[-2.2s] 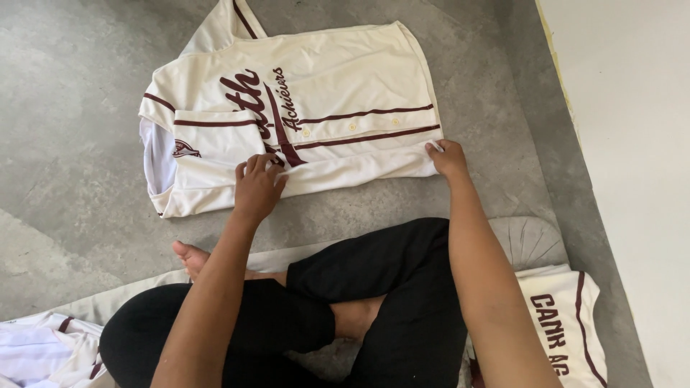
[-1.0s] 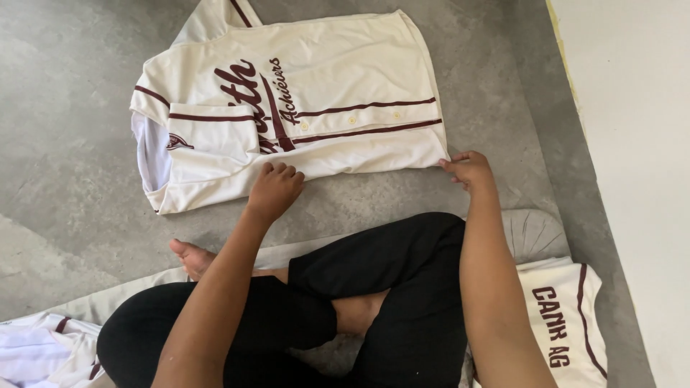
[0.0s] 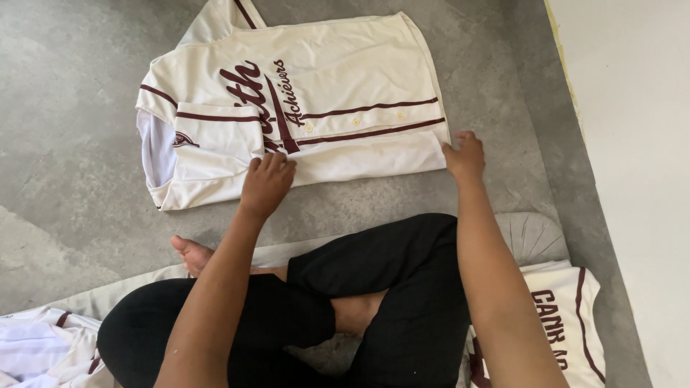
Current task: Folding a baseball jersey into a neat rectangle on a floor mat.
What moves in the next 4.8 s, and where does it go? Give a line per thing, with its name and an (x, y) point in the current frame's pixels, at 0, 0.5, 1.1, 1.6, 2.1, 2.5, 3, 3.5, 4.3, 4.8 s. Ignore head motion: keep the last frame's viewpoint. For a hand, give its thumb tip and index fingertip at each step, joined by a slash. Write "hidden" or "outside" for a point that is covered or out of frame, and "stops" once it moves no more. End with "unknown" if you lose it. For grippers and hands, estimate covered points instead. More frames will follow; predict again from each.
cream baseball jersey with maroon Zenith Achievers lettering: (298, 110) (296, 113) (285, 123) (276, 127) (269, 132) (267, 121) (256, 124) (251, 125) (266, 124) (263, 124)
left hand: (290, 172)/(288, 168) (272, 164)/(261, 157) (166, 192)/(161, 197) (162, 201)/(154, 204) (190, 194)/(188, 195) (186, 193)/(186, 192) (179, 189)/(179, 186) (175, 167)/(195, 173) (173, 176)/(168, 169) (171, 180)/(159, 162)
right hand: (446, 145)/(457, 138) (433, 141)/(437, 142) (301, 194)/(295, 178) (236, 218)/(229, 198) (211, 158)/(206, 146) (215, 126)/(215, 112) (211, 120)/(213, 110) (183, 140)/(186, 138) (222, 197)/(211, 193) (257, 161)/(257, 144)

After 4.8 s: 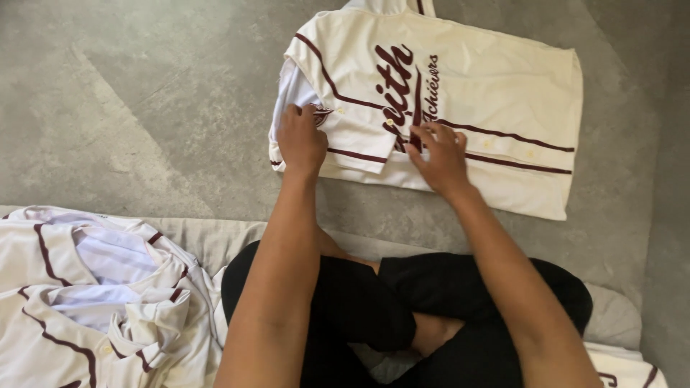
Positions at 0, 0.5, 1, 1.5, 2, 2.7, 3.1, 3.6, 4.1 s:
cream baseball jersey with maroon Zenith Achievers lettering: (431, 113) (439, 111) (442, 109) (440, 106) (445, 110) stops
left hand: (315, 134)/(312, 112) (397, 161)/(402, 147) (400, 161)/(398, 149) (412, 155)/(407, 140) (412, 158)/(406, 153) (413, 158)/(407, 149) (398, 136)/(386, 107) (375, 131)/(343, 103) (397, 141)/(376, 110)
right hand: (408, 146)/(410, 129) (564, 196)/(571, 191) (545, 180)/(549, 180) (549, 172)/(551, 174) (512, 170)/(510, 161) (522, 165)/(525, 169) (550, 178)/(568, 176) (549, 181)/(551, 183) (537, 180)/(550, 172)

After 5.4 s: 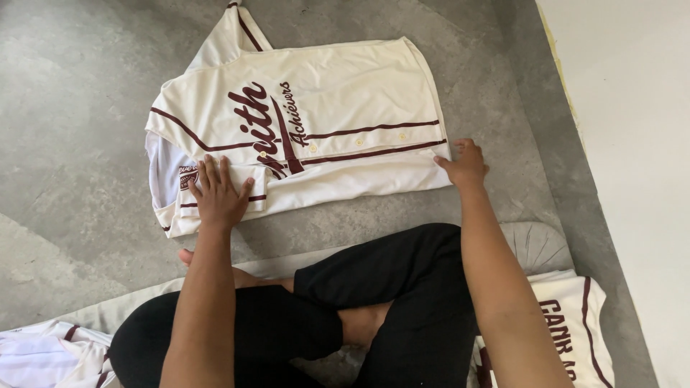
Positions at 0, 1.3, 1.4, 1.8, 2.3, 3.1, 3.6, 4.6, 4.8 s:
left hand: (250, 179)/(223, 160) (294, 178)/(282, 171) (302, 181)/(292, 176) (318, 204)/(310, 190) (321, 203)/(314, 192) (322, 196)/(323, 192) (322, 200)/(321, 190) (330, 211)/(320, 172) (332, 210)/(320, 171)
right hand: (436, 159)/(455, 145) (432, 146)/(438, 146) (419, 143)/(422, 142) (390, 182)/(389, 181) (445, 178)/(450, 175) (402, 179)/(399, 175) (416, 166)/(421, 168) (341, 211)/(340, 174) (359, 205)/(361, 169)

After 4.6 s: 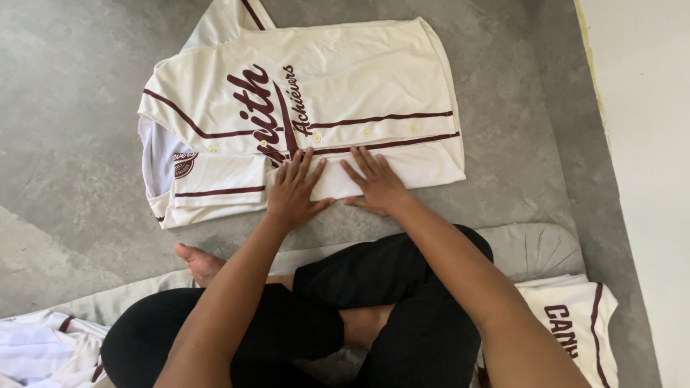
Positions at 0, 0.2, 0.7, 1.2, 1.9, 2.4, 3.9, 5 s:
cream baseball jersey with maroon Zenith Achievers lettering: (305, 119) (303, 118) (303, 116) (305, 116) (288, 121) (289, 128) (270, 135) (269, 134)
left hand: (334, 202)/(324, 160) (335, 201)/(324, 159) (343, 207)/(348, 175) (343, 212)/(348, 181) (258, 176)/(259, 167) (177, 210)/(178, 206) (156, 179)/(149, 178) (152, 178)/(139, 173)
right hand: (345, 201)/(344, 163) (363, 196)/(366, 157) (437, 153)/(449, 138) (442, 145)/(448, 145) (338, 196)/(339, 176) (338, 203)/(334, 194) (227, 177)/(234, 167) (231, 176)/(231, 166)

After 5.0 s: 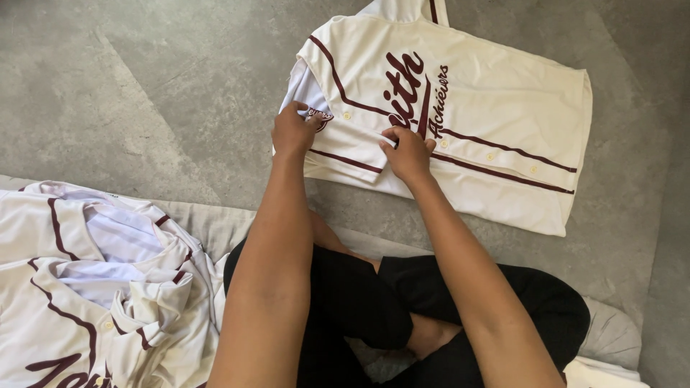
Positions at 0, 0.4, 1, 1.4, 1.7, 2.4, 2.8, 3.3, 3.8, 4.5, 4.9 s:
cream baseball jersey with maroon Zenith Achievers lettering: (438, 122) (438, 121) (444, 116) (448, 112) (448, 110) (445, 117) (442, 128) (447, 144) (439, 140) (428, 130) (428, 132)
left hand: (318, 119)/(305, 111) (336, 132)/(327, 104) (368, 183)/(375, 157) (369, 178)/(372, 159) (357, 175)/(362, 159) (358, 171)/(359, 170) (358, 185)/(361, 181) (406, 146)/(394, 143) (395, 99)/(385, 74) (386, 99)/(374, 72) (385, 100)/(374, 72)
right hand: (382, 145)/(383, 136) (381, 159)/(387, 135) (552, 215)/(557, 217) (553, 208)/(556, 214) (555, 209)/(559, 214) (558, 214)/(558, 218) (559, 218)/(560, 222) (566, 195)/(587, 192) (424, 73)/(428, 58) (394, 20)/(395, 17) (406, 25)/(403, 19)

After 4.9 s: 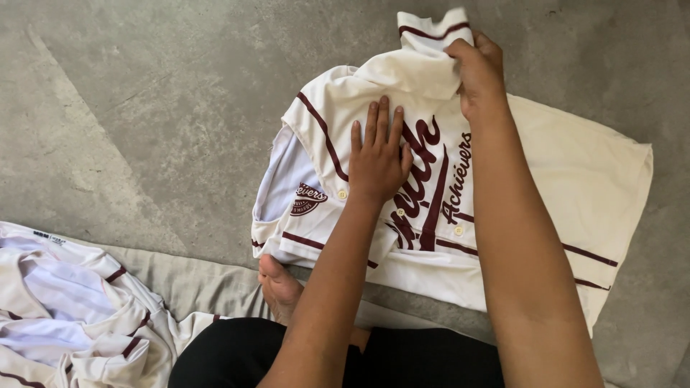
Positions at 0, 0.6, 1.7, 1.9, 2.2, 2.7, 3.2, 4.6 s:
cream baseball jersey with maroon Zenith Achievers lettering: (455, 203) (455, 204) (454, 207) (454, 210) (457, 211) (475, 202) (465, 196) (451, 212)
left hand: (406, 146)/(397, 108) (406, 146)/(397, 107) (411, 158)/(399, 126) (405, 156)/(399, 125) (410, 158)/(400, 136) (434, 92)/(411, 82) (406, 71)/(387, 73) (343, 166)/(323, 168)
right hand: (453, 50)/(450, 35) (447, 72)/(459, 19) (380, 129)/(374, 110) (389, 118)/(378, 113) (452, 137)/(447, 108) (631, 164)/(659, 147) (629, 154)/(637, 152) (606, 231)/(608, 232)

